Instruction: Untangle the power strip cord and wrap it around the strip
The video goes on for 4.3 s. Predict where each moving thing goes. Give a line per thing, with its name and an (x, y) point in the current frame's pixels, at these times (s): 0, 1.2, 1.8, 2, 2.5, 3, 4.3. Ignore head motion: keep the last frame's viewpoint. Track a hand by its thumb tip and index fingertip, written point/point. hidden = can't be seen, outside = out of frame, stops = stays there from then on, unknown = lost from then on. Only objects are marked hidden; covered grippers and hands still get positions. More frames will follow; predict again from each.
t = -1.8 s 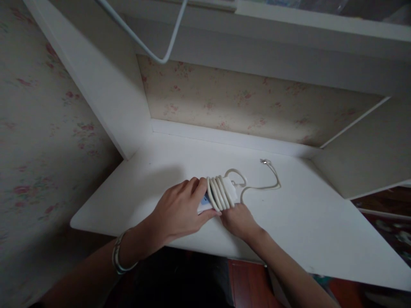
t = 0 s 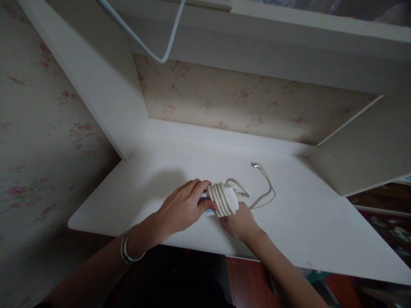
white power strip with cord: (213, 201) (212, 206) (214, 204) (221, 214) (221, 224) (220, 217) (219, 209)
left hand: (215, 202)/(211, 186) (214, 208)/(211, 204) (214, 206)/(209, 204) (219, 213)/(215, 210) (224, 236)/(215, 221) (225, 235)/(211, 209) (219, 212)/(214, 202)
right hand: (220, 211)/(218, 208) (216, 230)/(224, 208) (222, 175)/(227, 177) (216, 167)/(218, 169) (207, 175)/(212, 176) (212, 182)/(216, 182) (208, 182)/(222, 185)

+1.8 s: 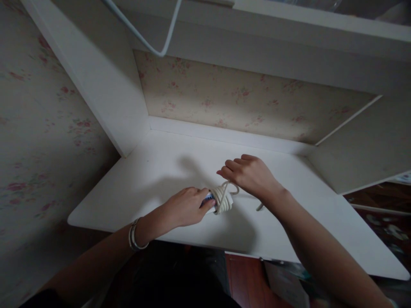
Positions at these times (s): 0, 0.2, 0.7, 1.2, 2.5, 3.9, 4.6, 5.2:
white power strip with cord: (213, 200) (221, 210) (221, 220) (219, 214) (219, 205) (205, 182) (213, 198) (222, 209)
left hand: (214, 202)/(209, 201) (218, 209)/(214, 207) (224, 232)/(215, 217) (225, 230)/(211, 205) (218, 209)/(213, 199) (207, 188)/(195, 179) (210, 196)/(207, 193) (228, 223)/(218, 207)
right hand: (222, 172)/(226, 175) (215, 164)/(218, 166) (206, 172)/(211, 173) (212, 179)/(215, 179) (208, 179)/(222, 183) unknown

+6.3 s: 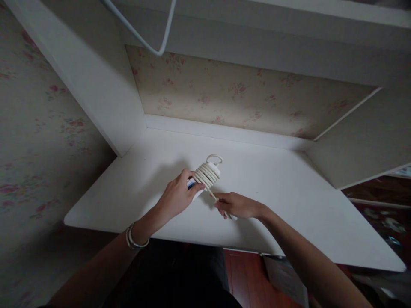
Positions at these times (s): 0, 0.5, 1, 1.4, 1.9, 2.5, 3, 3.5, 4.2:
white power strip with cord: (200, 179) (200, 184) (214, 211) (217, 219) (214, 214) (198, 194) (200, 196) (203, 196) (207, 199)
left hand: (202, 185)/(196, 176) (197, 185)/(196, 178) (210, 207)/(209, 195) (217, 223)/(218, 197) (218, 218)/(216, 194) (197, 190)/(198, 189) (195, 190)/(198, 190) (196, 188)/(198, 189) (201, 194)/(199, 184)
right hand: (217, 204)/(213, 208) (219, 211)/(212, 210) (210, 208)/(203, 204) (212, 210)/(207, 203) (207, 197)/(203, 192) (214, 190)/(211, 188) (213, 201)/(212, 197) (212, 199)/(214, 196) (206, 204)/(208, 191)

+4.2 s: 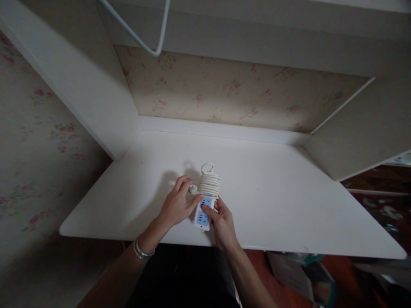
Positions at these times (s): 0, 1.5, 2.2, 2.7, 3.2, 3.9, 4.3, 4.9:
white power strip with cord: (207, 199) (212, 199) (224, 179) (255, 164) (261, 164) (262, 162) (259, 163) (262, 160)
left hand: (200, 195)/(197, 185) (203, 193)/(205, 189) (213, 177)/(215, 170) (213, 184)/(217, 179) (214, 188)/(218, 187) (214, 188)/(217, 190) stops
right hand: (205, 205)/(207, 192) (214, 202)/(211, 195) (227, 179)/(222, 176) (257, 165)/(255, 164) (265, 164)/(264, 164) (269, 165)/(270, 163) (258, 168)/(265, 162) (262, 166)/(267, 161)

